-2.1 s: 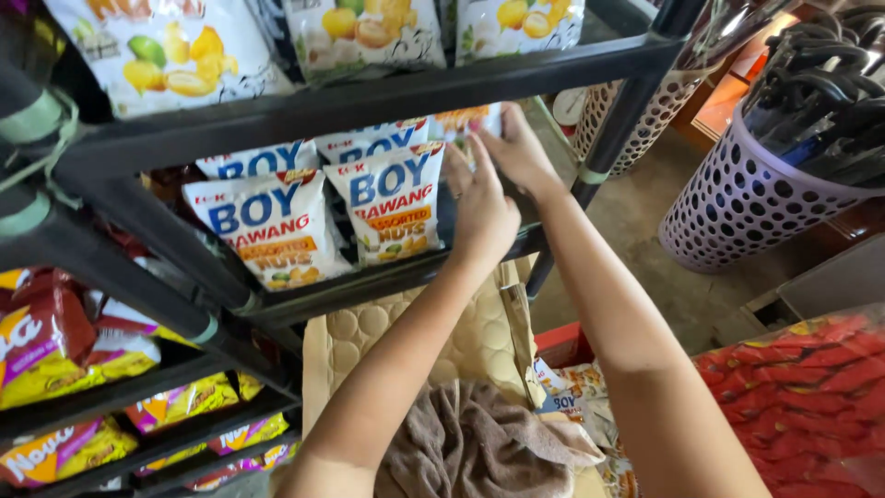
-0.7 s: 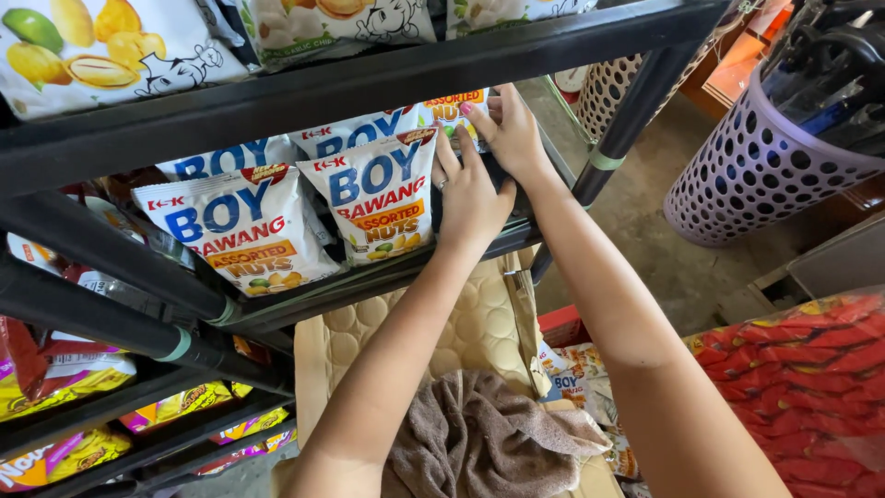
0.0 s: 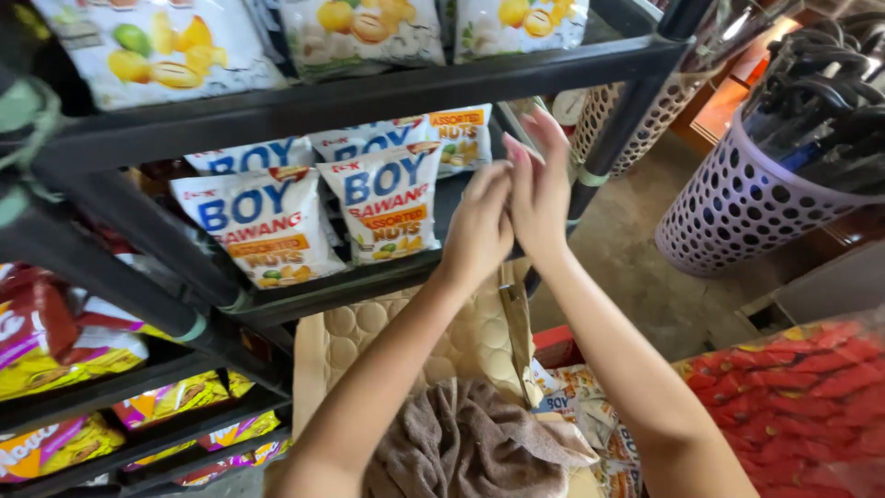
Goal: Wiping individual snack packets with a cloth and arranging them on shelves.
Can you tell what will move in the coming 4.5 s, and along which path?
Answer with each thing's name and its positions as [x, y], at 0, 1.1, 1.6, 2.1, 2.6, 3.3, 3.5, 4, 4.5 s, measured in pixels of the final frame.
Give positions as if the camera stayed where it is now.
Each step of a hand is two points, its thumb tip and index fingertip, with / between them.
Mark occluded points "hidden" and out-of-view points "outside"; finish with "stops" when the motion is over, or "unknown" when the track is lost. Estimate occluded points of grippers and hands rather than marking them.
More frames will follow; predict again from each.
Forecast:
white Boy Bawang nuts packet: hidden [562, 406] [552, 399] [630, 411] [611, 384] [398, 468] [313, 454] [283, 440] [344, 433]
brown cloth: [473, 443] [473, 443] [473, 443] [473, 443] [473, 443] [473, 443] [473, 443] [451, 455] [422, 459]
left hand: [505, 208]/[521, 175] [576, 430]/[565, 416] [574, 427]/[565, 401] [622, 407]/[576, 370] [558, 391]/[567, 385] [377, 464]/[366, 453] [259, 442]/[283, 433] [246, 466]/[249, 439] [343, 485]/[332, 445]
right hand: [524, 150]/[542, 108] [550, 427]/[561, 415] [549, 416]/[555, 404] [657, 432]/[655, 417] [702, 431]/[682, 383] [428, 404]/[437, 411] [415, 386]/[410, 389] outside outside/[298, 464]

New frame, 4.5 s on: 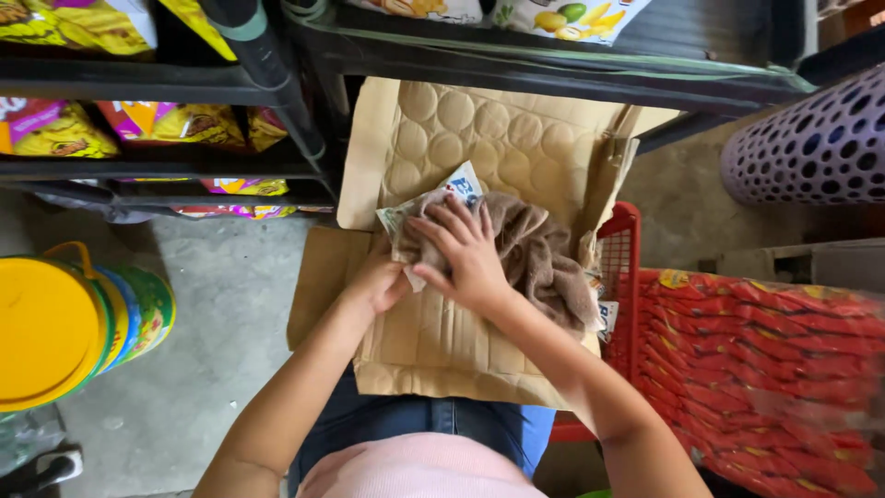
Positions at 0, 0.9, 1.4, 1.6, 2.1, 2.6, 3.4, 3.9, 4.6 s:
white Boy Bawang nuts packet: [434, 214] [426, 231] [419, 231] [440, 206] [453, 232] [433, 222] [440, 233] [441, 243] [425, 250]
brown cloth: [519, 256] [528, 259] [530, 234] [538, 238] [543, 244] [525, 246] [555, 259] [548, 255] [529, 252]
left hand: [427, 255]/[416, 222] [424, 273]/[412, 235] [405, 276]/[406, 256] [412, 257]/[422, 204] [402, 251]/[388, 233] [414, 235]/[386, 226] [412, 238]/[402, 228] [412, 241]/[402, 220] [403, 246]/[393, 225]
right hand: [408, 272]/[410, 219] [440, 209]/[449, 198] [452, 171]/[464, 159] [538, 140]/[534, 135] [468, 193]/[483, 173] [505, 168]/[498, 167] [510, 197]/[514, 181] [478, 200]/[487, 194] [431, 211]/[448, 198]

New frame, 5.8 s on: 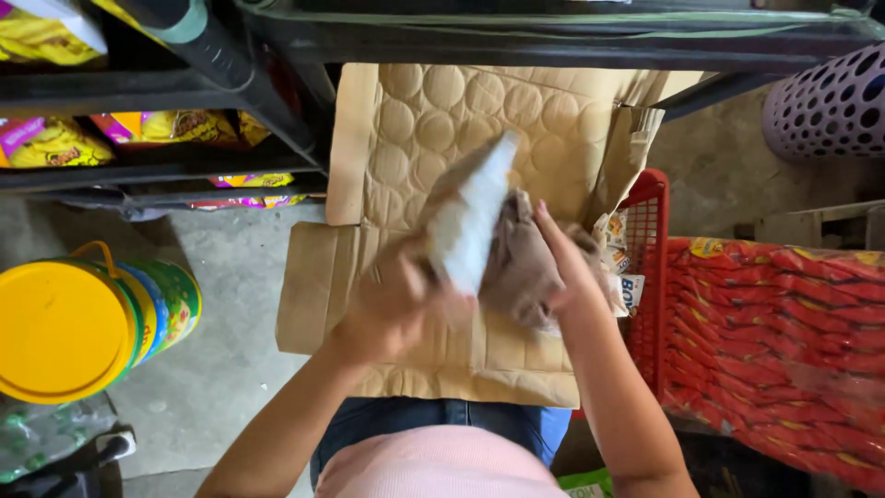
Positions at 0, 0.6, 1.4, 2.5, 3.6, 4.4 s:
white Boy Bawang nuts packet: [466, 214] [495, 393] [513, 357] [425, 198] [421, 196] [432, 201]
brown cloth: [532, 266] [502, 243] [502, 243] [526, 238] [526, 228] [534, 226]
left hand: [444, 295]/[463, 275] [340, 366]/[349, 328] [411, 404]/[450, 367] [421, 263]/[426, 250] [418, 266]/[423, 231] [432, 265]/[441, 230]
right hand: [547, 207]/[512, 216] [554, 225]/[523, 221] [613, 217]/[588, 193] [424, 209]/[421, 216] [429, 208]/[441, 185] [449, 174]/[466, 165]

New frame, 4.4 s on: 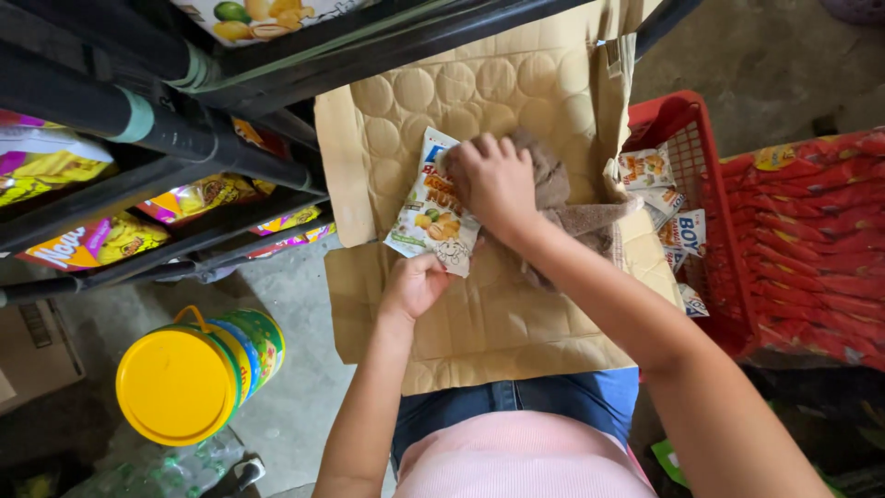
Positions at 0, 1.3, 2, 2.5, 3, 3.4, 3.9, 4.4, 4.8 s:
white Boy Bawang nuts packet: [438, 202] [434, 179] [436, 198] [434, 208] [437, 189] [434, 216] [435, 209] [439, 195] [439, 199]
brown cloth: [549, 205] [531, 225] [540, 226] [538, 207] [531, 236] [541, 212] [559, 233] [550, 222] [543, 225]
left hand: [450, 264]/[454, 228] [375, 224]/[417, 212] [368, 217]/[429, 206] [374, 216]/[427, 202] [375, 227]/[419, 216] [374, 228]/[424, 210] [452, 284]/[444, 218] [416, 275]/[389, 255] [434, 258]/[419, 250]
right hand: [452, 171]/[466, 159] [393, 250]/[398, 242] [440, 250]/[441, 241] [434, 160]/[440, 152] [414, 261]/[408, 251] [436, 161]/[443, 154] [539, 139]/[547, 126] [486, 135]/[493, 118] [484, 146]/[484, 135]

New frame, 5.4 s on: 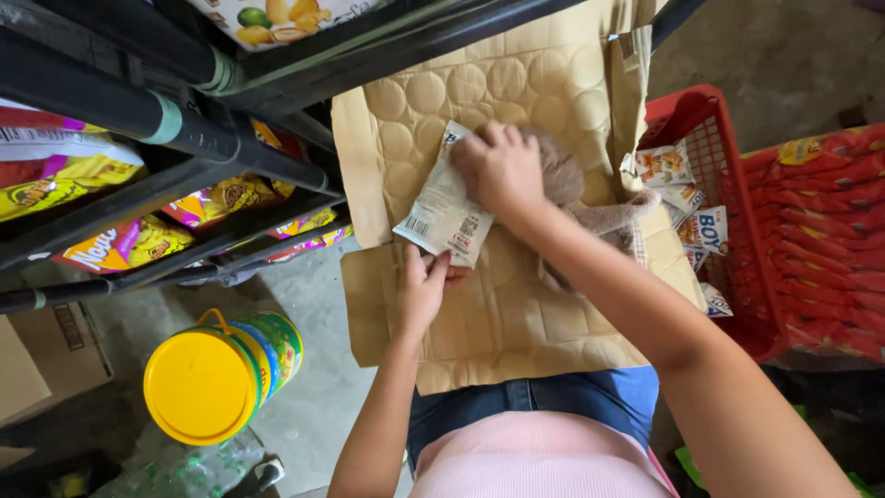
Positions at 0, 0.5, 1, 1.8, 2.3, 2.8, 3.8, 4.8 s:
white Boy Bawang nuts packet: [448, 198] [448, 211] [450, 187] [452, 197] [454, 184] [453, 209] [455, 181] [561, 181]
brown cloth: [564, 201] [562, 199] [564, 216] [581, 193] [565, 223] [562, 191] [569, 215] [648, 233]
left hand: [444, 252]/[433, 248] [446, 258]/[435, 249] [443, 256]/[434, 248] [447, 250]/[438, 251] [443, 261]/[440, 258] [451, 258]/[441, 244] [442, 254]/[437, 241] [548, 263]/[512, 201]
right hand: [465, 164]/[469, 150] [440, 160]/[442, 145] [444, 230]/[445, 214] [473, 181]/[479, 172] [438, 254]/[441, 240] [450, 148]/[458, 131] [458, 258]/[464, 241] [607, 173]/[582, 162]

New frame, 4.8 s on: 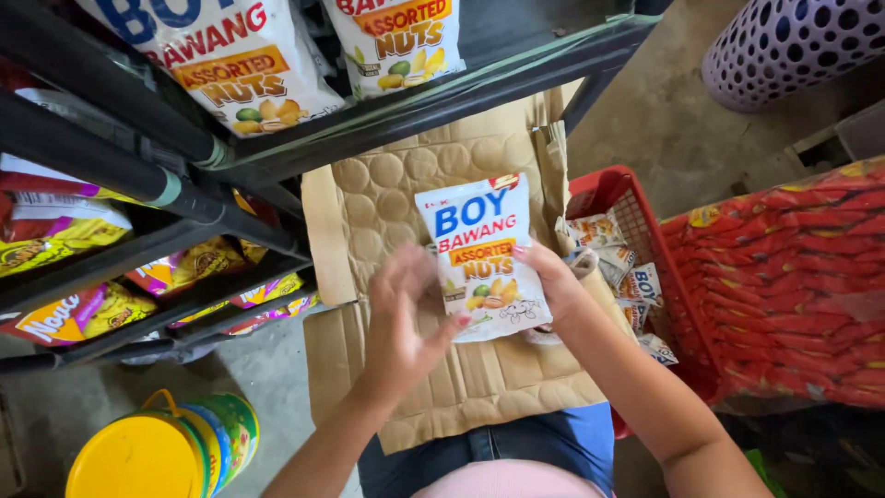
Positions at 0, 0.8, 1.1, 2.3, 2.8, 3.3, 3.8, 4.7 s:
white Boy Bawang nuts packet: [483, 257] [464, 249] [503, 219] outside outside outside outside outside
left hand: [472, 316]/[436, 268] [451, 256]/[440, 234] [496, 282]/[485, 272] [584, 36]/outside [554, 21]/outside [550, 8]/outside [544, 7]/outside [577, 34]/outside
right hand: [516, 247]/[497, 242] [489, 248]/[489, 235] [533, 201]/[532, 195] outside outside outside outside outside

